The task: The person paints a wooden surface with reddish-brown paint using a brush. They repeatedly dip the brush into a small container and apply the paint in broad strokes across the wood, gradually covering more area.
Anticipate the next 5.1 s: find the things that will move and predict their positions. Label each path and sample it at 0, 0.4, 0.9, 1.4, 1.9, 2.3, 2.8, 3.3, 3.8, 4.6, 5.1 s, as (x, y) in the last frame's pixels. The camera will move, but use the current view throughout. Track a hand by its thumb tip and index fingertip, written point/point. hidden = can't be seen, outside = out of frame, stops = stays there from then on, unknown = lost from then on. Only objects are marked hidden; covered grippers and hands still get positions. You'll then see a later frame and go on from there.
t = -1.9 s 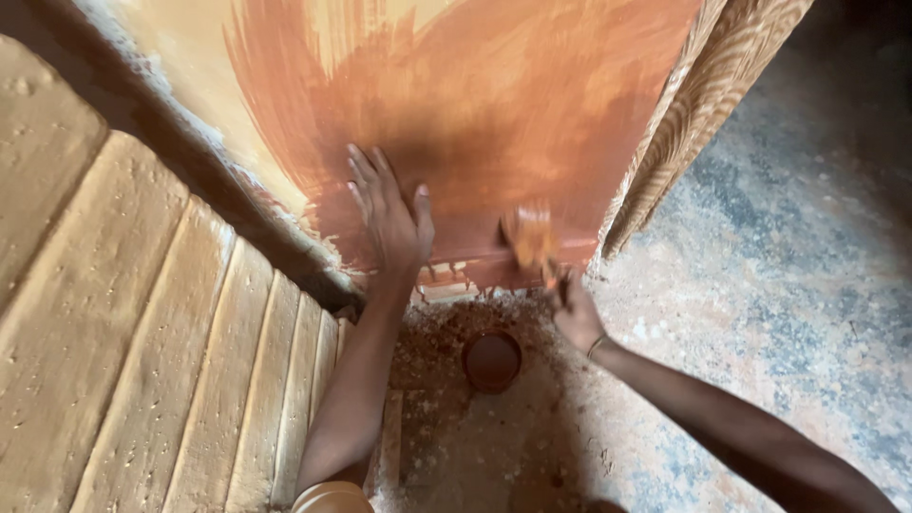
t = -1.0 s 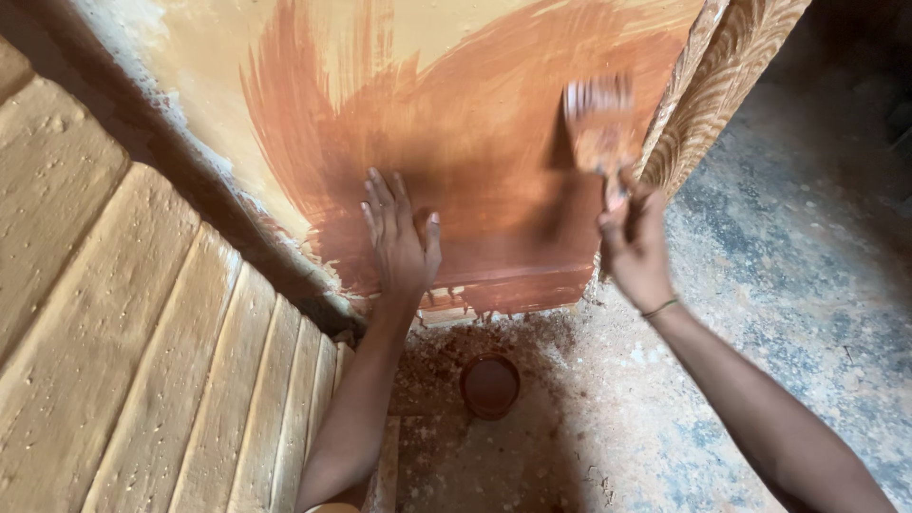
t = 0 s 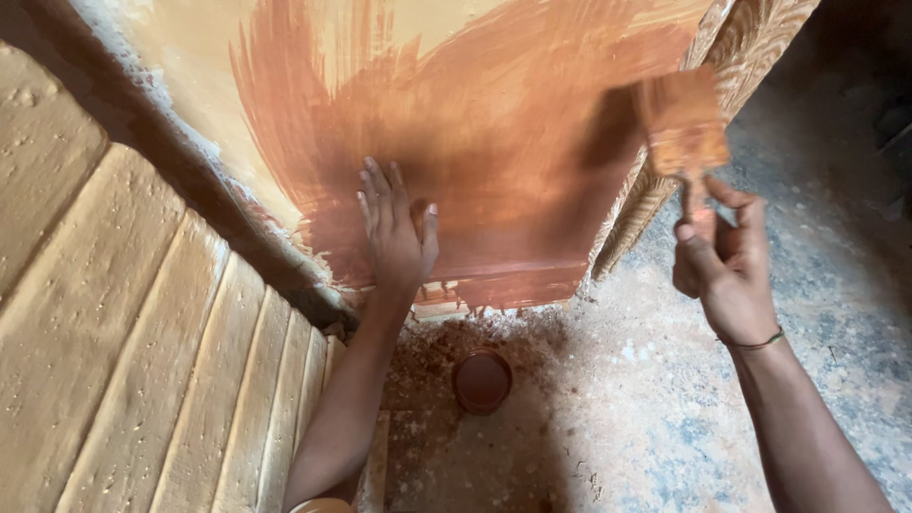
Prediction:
flat wooden paintbrush: (688, 157) (602, 248) (610, 250) (573, 271) (587, 278) (465, 302) (573, 294) (513, 359) (510, 360) (470, 312) (563, 285)
left hand: (430, 203)/(390, 161) (426, 203)/(389, 160) (429, 196)/(392, 154) (420, 194)/(390, 157) (418, 191)/(398, 158) (411, 190)/(399, 155) (407, 190)/(400, 153) (426, 192)/(391, 157) (437, 206)/(402, 171) (397, 333)/(370, 311) (396, 322)/(373, 304)
right hand: (686, 228)/(711, 186) (599, 293)/(609, 272) (613, 279)/(618, 269) (573, 306)/(582, 295) (579, 310)/(575, 297) (487, 330)/(480, 335) (590, 326)/(583, 307) (547, 380)/(538, 366) (537, 380)/(520, 364) (502, 337)/(488, 323) (582, 317)/(570, 292)

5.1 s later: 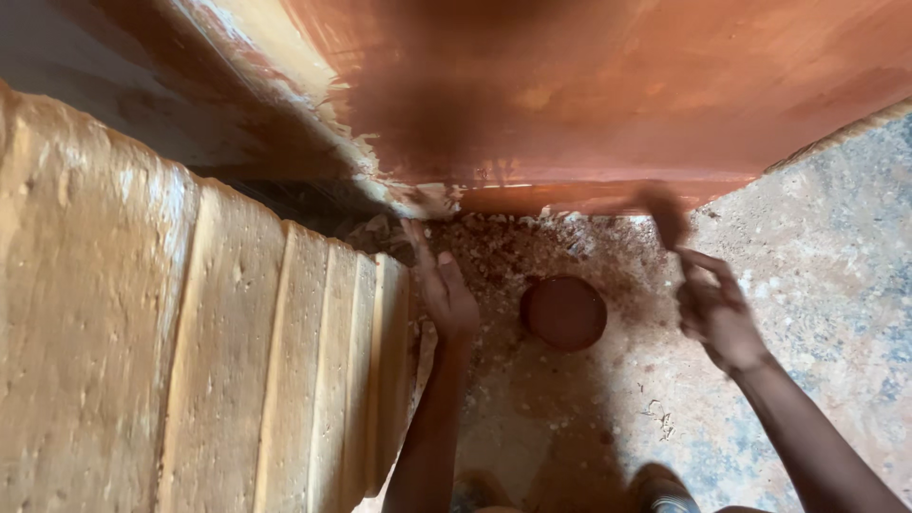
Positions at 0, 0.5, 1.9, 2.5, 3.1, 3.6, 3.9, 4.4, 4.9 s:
flat wooden paintbrush: (673, 232) (533, 236) (567, 226) (647, 226) (448, 232) (530, 220) (598, 234) (439, 221) (694, 233)
left hand: (441, 255)/(409, 222) (426, 254)/(393, 225) (448, 246)/(421, 217) (443, 250)/(419, 223) (433, 267)/(422, 252) (437, 279)/(430, 259) (437, 282)/(427, 256) (425, 287)/(415, 264) (439, 278)/(428, 251)
right hand: (691, 283)/(680, 245) (562, 285)/(547, 260) (596, 259)/(583, 237) (648, 251)/(637, 247) (475, 266)/(477, 238) (548, 252)/(541, 240) (600, 263)/(590, 247) (463, 254)/(453, 220) (702, 252)/(708, 247)

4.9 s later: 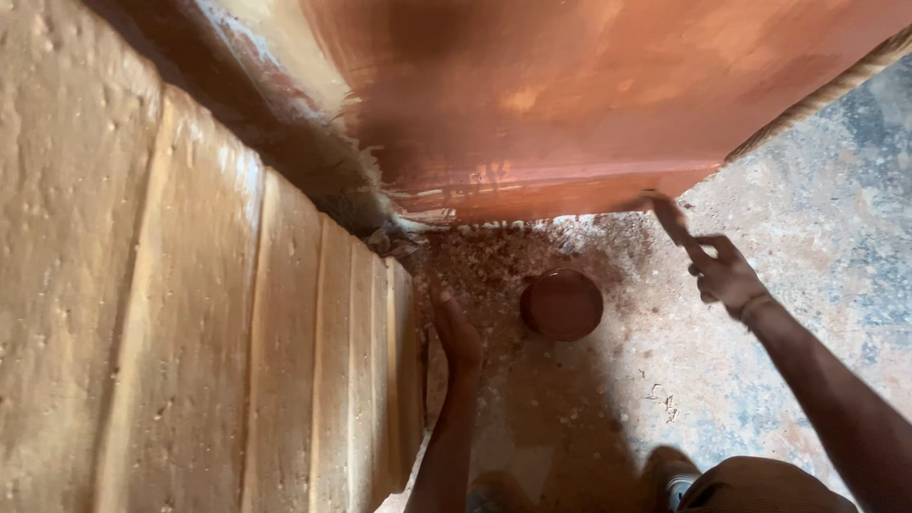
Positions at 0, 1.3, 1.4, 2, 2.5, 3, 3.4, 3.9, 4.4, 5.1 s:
flat wooden paintbrush: (678, 231) (582, 219) (564, 230) (588, 312) (580, 316) (626, 331) (626, 321) (604, 323) (596, 326) (596, 324)
left hand: (444, 294)/(430, 271) (471, 296)/(453, 278) (472, 299)/(453, 271) (471, 306)/(454, 278) (470, 304)/(453, 281) (459, 308)/(445, 288) (464, 305)/(448, 279) (464, 306)/(447, 282) (465, 309)/(447, 283) (462, 309)/(445, 293)
right hand: (689, 248)/(694, 243) (597, 259)/(590, 255) (589, 278)/(581, 273) (624, 352)/(606, 337) (611, 351)/(587, 324) (696, 377)/(661, 343) (694, 371)/(667, 339) (653, 360)/(634, 345) (646, 365)/(638, 360) (643, 363)/(631, 353)

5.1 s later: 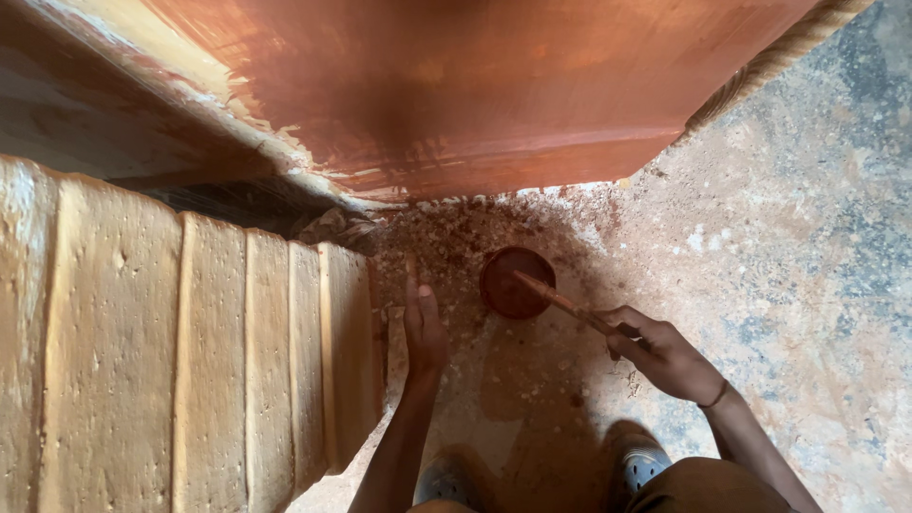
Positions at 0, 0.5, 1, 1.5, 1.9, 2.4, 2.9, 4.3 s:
flat wooden paintbrush: (564, 302) (555, 298) (593, 365) hidden hidden hidden hidden hidden
left hand: (425, 288)/(412, 270) (417, 276)/(402, 242) (397, 279)/(374, 234) unknown
right hand: (609, 343)/(598, 332) (607, 341)/(592, 315) (673, 441)/(639, 396) unknown

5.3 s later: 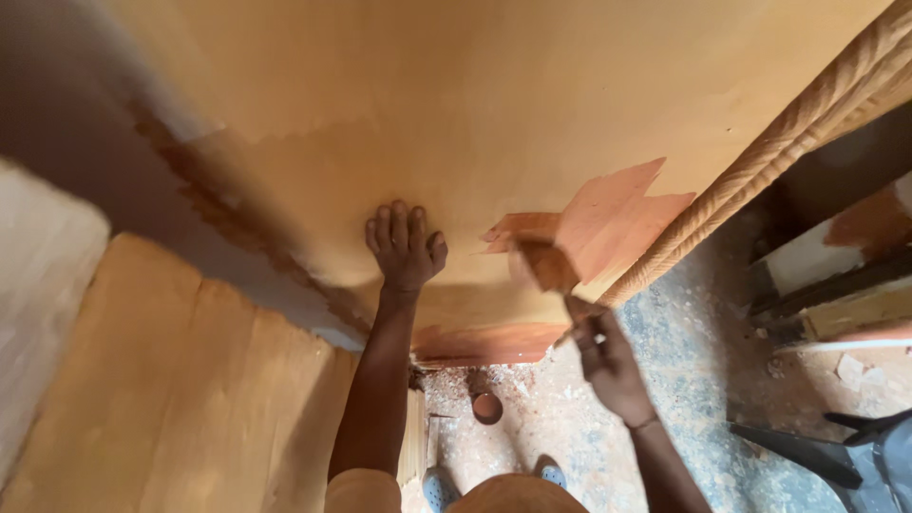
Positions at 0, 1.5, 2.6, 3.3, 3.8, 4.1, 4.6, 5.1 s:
flat wooden paintbrush: (557, 275) (526, 223) (561, 236) (538, 349) (599, 251) (606, 239) (560, 332) (701, 209)
left hand: (438, 235)/(417, 208) (393, 232)/(362, 204) (393, 234)/(364, 206) (392, 234)/(361, 206) (388, 234)/(356, 205) (388, 232)/(354, 203) (384, 232)/(351, 202) (391, 212)/(357, 180)
right hand: (579, 333)/(575, 310) (539, 318)/(545, 270) (575, 332)/(573, 278) (537, 379)/(541, 359) (617, 337)/(613, 290) (602, 303)/(608, 276) (564, 375)/(567, 355) (704, 298)/(712, 252)

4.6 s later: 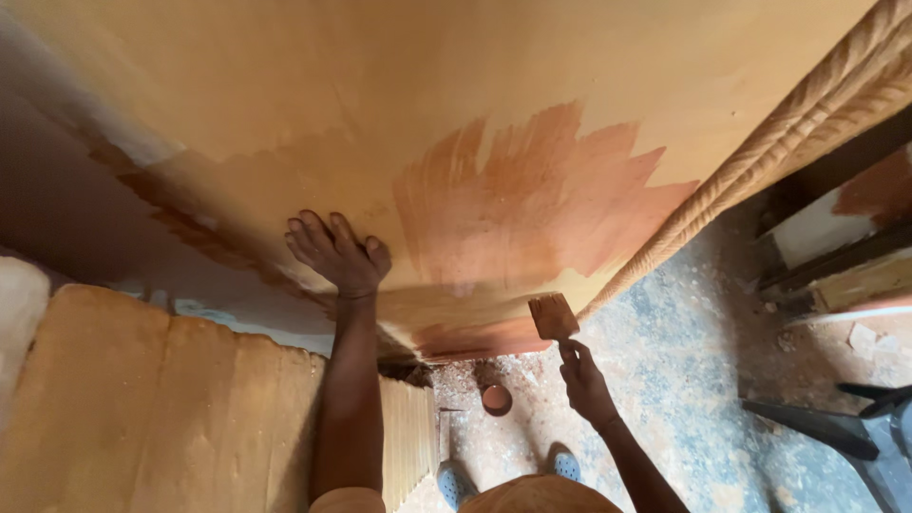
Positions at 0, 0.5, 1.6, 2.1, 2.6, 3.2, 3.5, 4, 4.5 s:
flat wooden paintbrush: (559, 326) (692, 208) (651, 266) (617, 291) (638, 257) (613, 304) (656, 256) (538, 348) (658, 246)
left hand: (368, 239)/(330, 211) (374, 218)/(336, 188) (392, 251)/(356, 216) (416, 349)/(395, 308) (395, 347)/(388, 308) (326, 272)/(279, 238) (370, 255)/(329, 227) (370, 257)/(332, 230) (374, 254)/(340, 227)
right hand: (564, 370)/(566, 349) (697, 301)/(704, 254) (673, 340)/(668, 308) (620, 355)/(629, 326) (641, 322)/(643, 295) (624, 380)/(624, 344) (657, 348)/(663, 312) (550, 389)/(546, 364) (657, 357)/(674, 298)

